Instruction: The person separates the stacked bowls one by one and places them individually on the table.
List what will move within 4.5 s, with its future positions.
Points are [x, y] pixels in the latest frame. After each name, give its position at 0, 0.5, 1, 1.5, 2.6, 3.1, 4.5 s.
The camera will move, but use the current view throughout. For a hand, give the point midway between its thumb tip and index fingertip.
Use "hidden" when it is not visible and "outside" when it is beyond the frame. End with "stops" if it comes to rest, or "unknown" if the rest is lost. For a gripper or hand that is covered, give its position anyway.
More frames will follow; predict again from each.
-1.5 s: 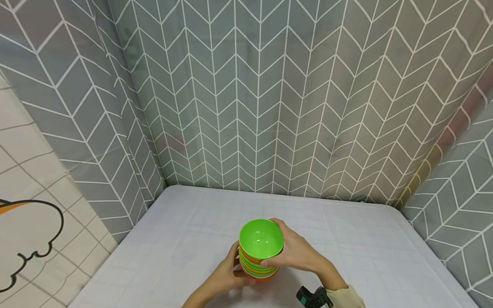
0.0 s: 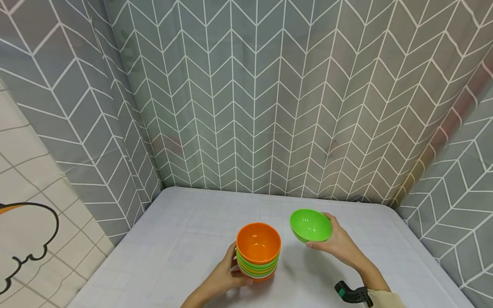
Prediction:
green plastic bowl: [310, 227] [308, 234] [305, 238] [306, 238] [311, 235] stops
right hand: [315, 229] [312, 237] [309, 242] [309, 243] [315, 235] [288, 229] [258, 241]

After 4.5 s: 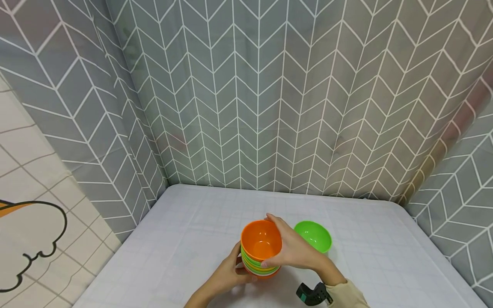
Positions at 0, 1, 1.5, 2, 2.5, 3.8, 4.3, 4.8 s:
orange plastic bowl: [262, 240] [270, 232] [286, 227] [306, 224] [324, 224] [353, 238] [352, 242] [353, 244]
right hand: [262, 240] [271, 230] [288, 225] [307, 222] [327, 221] [360, 239] [358, 243] [360, 245]

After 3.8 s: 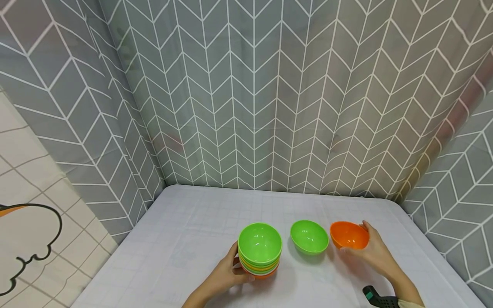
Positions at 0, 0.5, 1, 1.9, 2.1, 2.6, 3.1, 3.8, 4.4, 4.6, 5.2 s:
green plastic bowl: [260, 244] [260, 244] [260, 244] [260, 244] [260, 244] [260, 244] [260, 244] [257, 243] [256, 242] [258, 240] [283, 228]
right hand: [357, 237] [355, 241] [357, 243] [346, 226] [332, 222] [283, 230] [261, 240] [259, 242] [257, 241] [260, 238] [284, 227]

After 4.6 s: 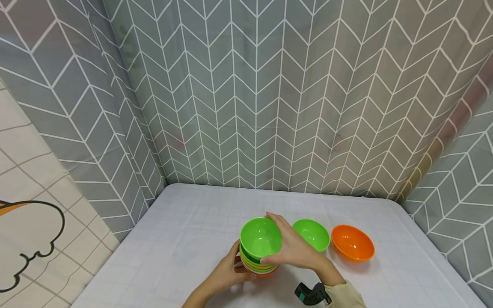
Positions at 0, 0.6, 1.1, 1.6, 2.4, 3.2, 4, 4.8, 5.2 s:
green plastic bowl: [261, 238] [285, 226] [315, 224] [342, 228] [378, 232] [394, 239] [396, 248] stops
right hand: [261, 237] [286, 226] [317, 224] [346, 228] [385, 231] [403, 238] [405, 248] [403, 240] [376, 229]

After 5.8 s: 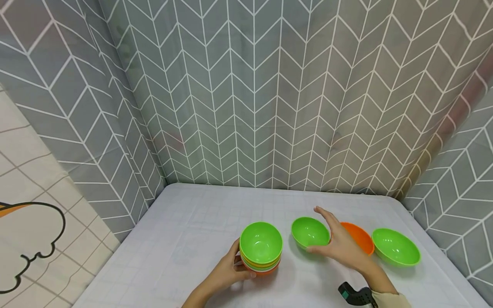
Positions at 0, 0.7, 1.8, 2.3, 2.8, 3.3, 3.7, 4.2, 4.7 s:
green plastic bowl: [261, 243] [261, 243] [261, 242] [261, 242] [272, 230] [300, 231] [312, 244] [313, 262] [312, 275]
right hand: [310, 230] [272, 240] [261, 243] [261, 242] [274, 230] [301, 231] [313, 246] [314, 264] [314, 277]

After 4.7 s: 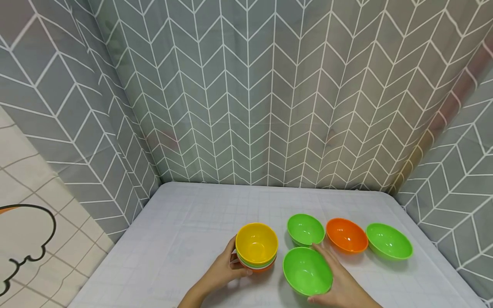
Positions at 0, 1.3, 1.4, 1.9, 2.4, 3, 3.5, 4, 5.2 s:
right hand: [309, 273] [310, 279] [311, 279] [317, 271] [304, 250] [264, 245] [259, 245] [256, 244] [258, 239]

